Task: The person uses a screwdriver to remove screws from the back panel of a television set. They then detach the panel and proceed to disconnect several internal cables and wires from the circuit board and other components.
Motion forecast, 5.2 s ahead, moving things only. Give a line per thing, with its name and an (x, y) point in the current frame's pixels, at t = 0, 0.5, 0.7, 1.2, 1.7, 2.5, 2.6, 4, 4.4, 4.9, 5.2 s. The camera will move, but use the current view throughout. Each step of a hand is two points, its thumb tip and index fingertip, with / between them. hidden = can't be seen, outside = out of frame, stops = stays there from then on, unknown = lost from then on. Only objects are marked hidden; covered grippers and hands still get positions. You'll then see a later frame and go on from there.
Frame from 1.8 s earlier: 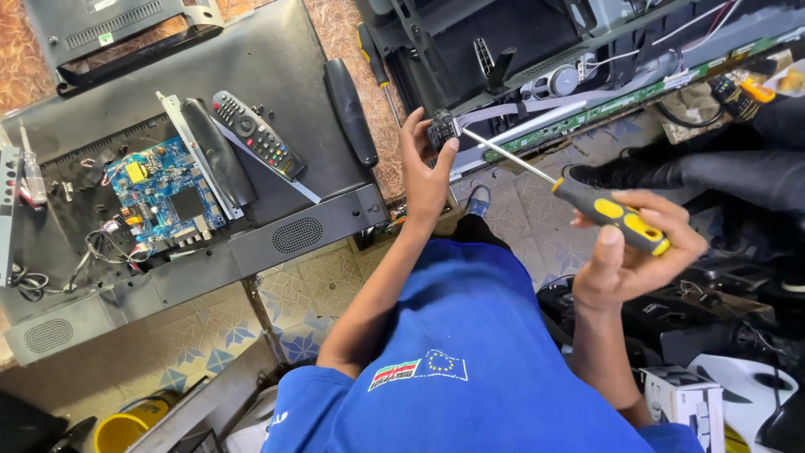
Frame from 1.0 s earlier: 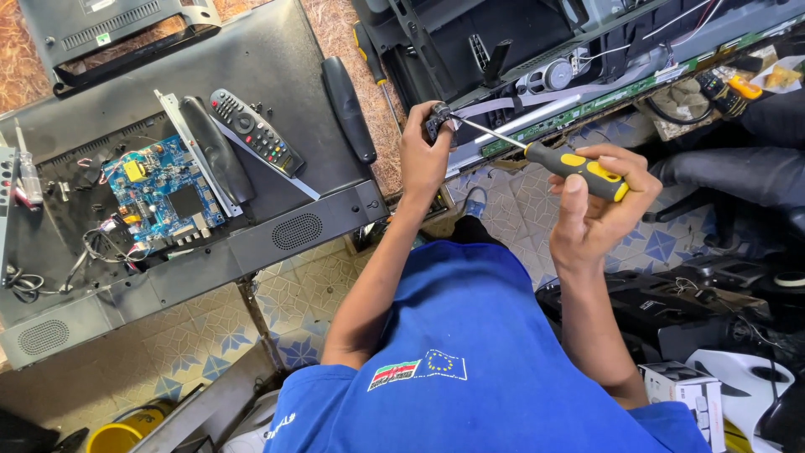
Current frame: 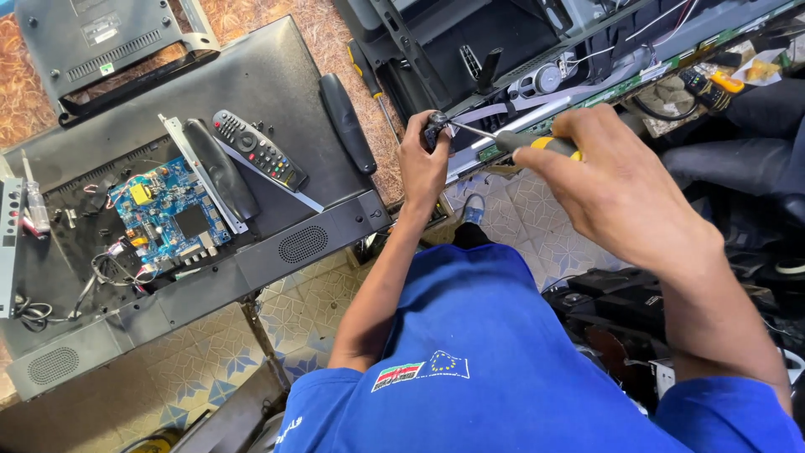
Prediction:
grey and yellow screwdriver: (518, 141) (515, 124) (512, 123) (515, 122) (519, 124) (540, 176) (538, 182) (518, 172) (518, 160) (515, 163) (514, 170)
left hand: (451, 126)/(441, 116) (451, 128)/(442, 114) (450, 127)/(441, 115) (446, 131)/(440, 115) (447, 129)/(440, 115) (426, 176)/(447, 188) (441, 183)/(454, 194) (426, 141)/(443, 150) stops
right hand: (545, 165)/(520, 150) (547, 148)/(535, 120) (550, 147)/(529, 128) (511, 161)/(531, 99) (556, 149)/(543, 118) (584, 187)/(593, 177) (572, 193)/(580, 184) (542, 194)/(549, 181) (545, 184)/(544, 170) (549, 204)/(573, 133) (536, 185)/(566, 160)

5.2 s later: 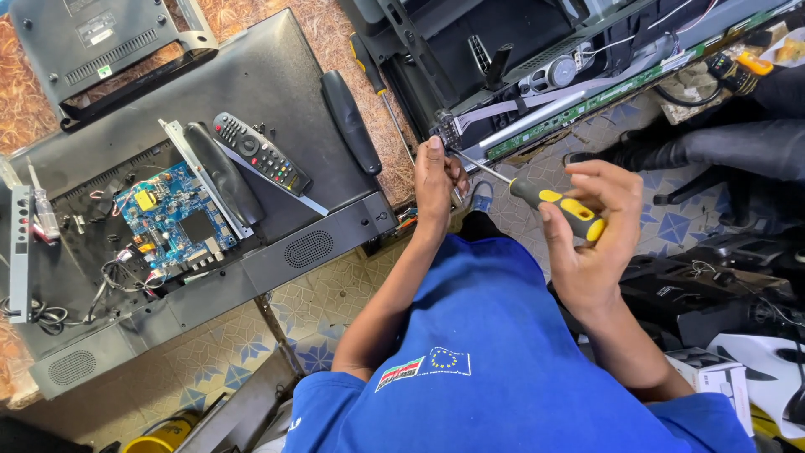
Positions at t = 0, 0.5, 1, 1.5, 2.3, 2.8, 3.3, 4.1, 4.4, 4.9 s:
grey and yellow screwdriver: (528, 193) (530, 179) (538, 187) (577, 197) (427, 196) (399, 161) stops
left hand: (433, 141)/(450, 149) (433, 143)/(451, 151) (434, 145)/(453, 154) (429, 161)/(457, 172) (366, 189)/(393, 212) (397, 186)/(409, 183) (448, 141)/(443, 128) (440, 142)/(446, 140) (451, 137)/(458, 137) (462, 127)/(468, 131)
right hand: (551, 202)/(583, 177) (559, 216)/(560, 179) (567, 198)/(581, 175) (627, 217)/(646, 213) (435, 225)/(438, 228) (415, 202)/(405, 193) (492, 128)/(492, 111) (499, 120)/(494, 127) (504, 116)/(505, 128) (490, 122)/(483, 112)

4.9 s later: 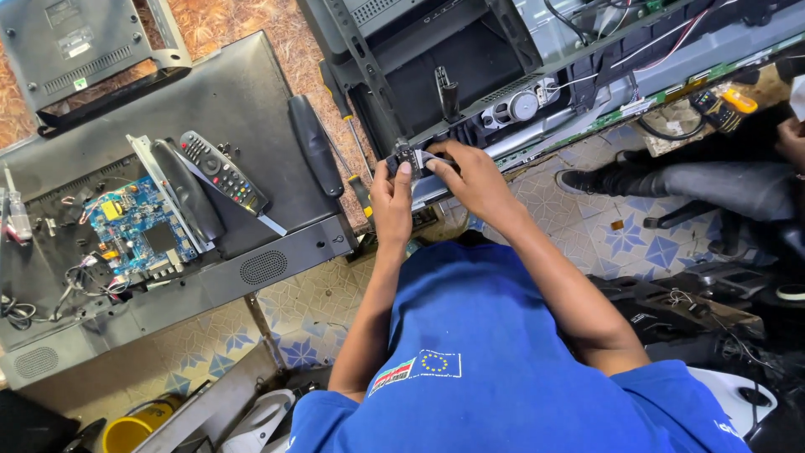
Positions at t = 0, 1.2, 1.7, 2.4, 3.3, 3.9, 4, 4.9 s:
small button board with ribbon cable: (407, 161) (431, 207) (433, 228) (484, 210) (542, 188) (516, 170) (516, 168) (530, 175)
long black TV panel with speakers and feet: (604, 65) (604, 65) (604, 65) (604, 65) (604, 65) (594, 57) (592, 57) (582, 58)
left hand: (404, 163)/(413, 166) (422, 198)/(426, 223) (426, 220)/(435, 234) (494, 206)/(478, 227) (552, 185)/(536, 188) (545, 75)/(574, 36) (542, 61)/(559, 61) (532, 45)/(539, 62)
right hand: (428, 161)/(425, 150) (452, 196)/(447, 193) (548, 143)/(548, 144) (645, 146)/(617, 149) (603, 97)/(611, 98) (604, 101)/(597, 98) (605, 103)/(597, 98) (653, 154)/(623, 126)

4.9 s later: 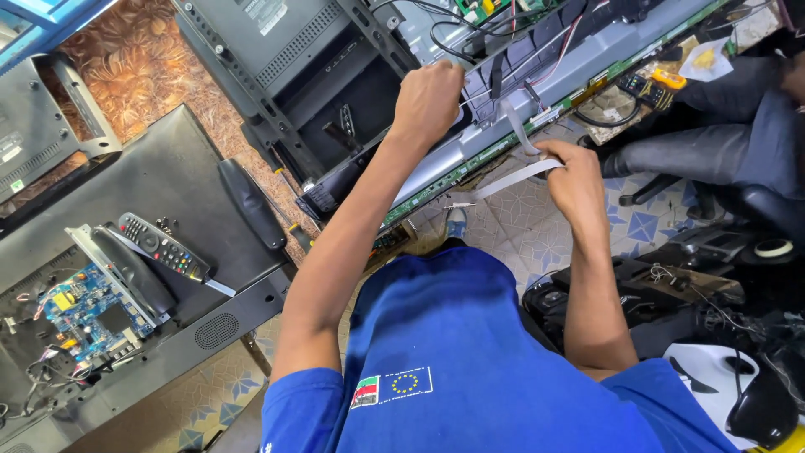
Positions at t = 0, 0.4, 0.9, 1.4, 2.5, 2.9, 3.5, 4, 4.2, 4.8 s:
small button board with ribbon cable: (460, 203) (442, 197) (470, 175) (464, 182) (517, 129) (538, 143) (547, 160) (528, 157) (524, 129) (508, 129)
long black TV panel with speakers and feet: (503, 76) (508, 72) (522, 62) (517, 68) (555, 79) (571, 102) (572, 105) (556, 85) (556, 83) (549, 91)
left hand: (437, 83)/(446, 99) (437, 92)/(449, 99) (451, 91)/(453, 91) (457, 97)/(451, 99) (504, 78)/(478, 79) (501, 111)/(486, 81) (506, 122)/(485, 86) (526, 69)/(481, 87) (502, 50)/(483, 77) (481, 74)/(482, 82)
right hand: (562, 171)/(533, 147) (519, 137)/(517, 107) (553, 124)/(530, 111) (536, 126)/(523, 136) (524, 126)/(512, 120) (516, 110)/(509, 119) (533, 120)/(523, 124) (534, 116)/(531, 119) (533, 125)/(523, 118) (528, 118)/(521, 107)

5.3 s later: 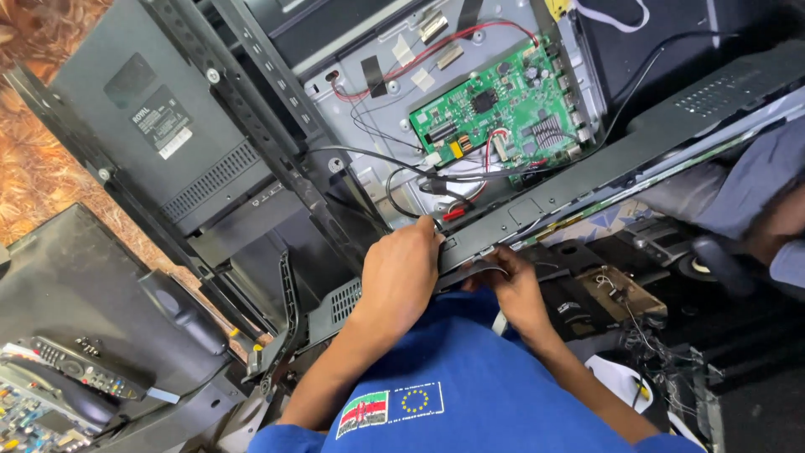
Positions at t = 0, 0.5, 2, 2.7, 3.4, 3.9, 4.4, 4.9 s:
small button board with ribbon cable: (468, 272) (464, 273) (434, 302) (476, 279) hidden hidden hidden hidden
long black TV panel with speakers and feet: (509, 221) (510, 217) (500, 234) (514, 235) (506, 268) (505, 262) (486, 274) (485, 272)
left hand: (432, 241)/(428, 238) (435, 220)/(435, 218) (447, 285)/(427, 259) (437, 276)/(449, 248) (434, 290)/(450, 266) (465, 314)/(448, 265) (439, 218)/(448, 217) (438, 226)/(450, 223)
right hand: (481, 271)/(471, 266) (481, 273)/(467, 267) (502, 266)/(490, 257) (491, 274)/(498, 257) (474, 241)/(490, 236) (476, 235)/(496, 238) (474, 241)/(497, 244) (494, 234)/(508, 234)

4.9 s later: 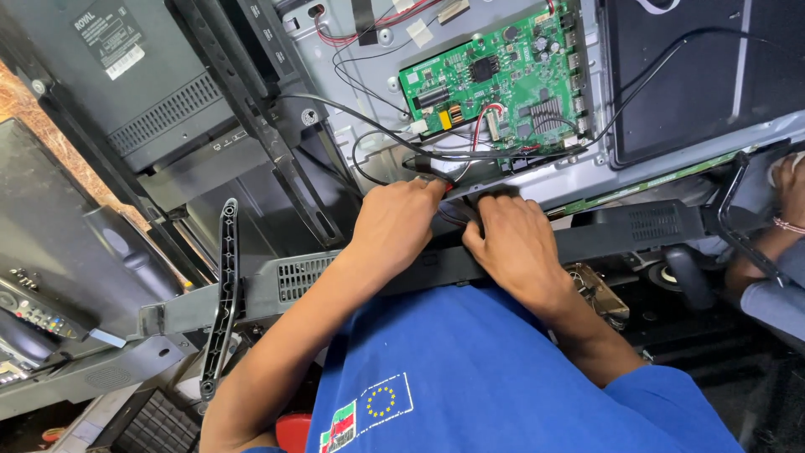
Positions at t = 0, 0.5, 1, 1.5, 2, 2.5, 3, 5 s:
small button board with ribbon cable: hidden hidden hidden (415, 310) (415, 310) (471, 303) (378, 345) hidden
long black TV panel with speakers and feet: (455, 262) (456, 261) (462, 259) (467, 241) (465, 186) (492, 179) (471, 195) (308, 321)
left hand: (414, 207)/(427, 205) (411, 209)/(424, 205) (426, 204)/(432, 192) (409, 271)/(395, 254) (400, 225)/(393, 212) (406, 217)/(382, 219) (411, 206)/(387, 215) (29, 354)/(53, 339)
right hand: (471, 224)/(486, 225) (482, 234)/(477, 232) (512, 274)/(486, 241) (516, 260)/(482, 233) (477, 174)/(464, 170) (602, 363)/(607, 345) (459, 343)/(467, 355) (153, 222)/(142, 226)

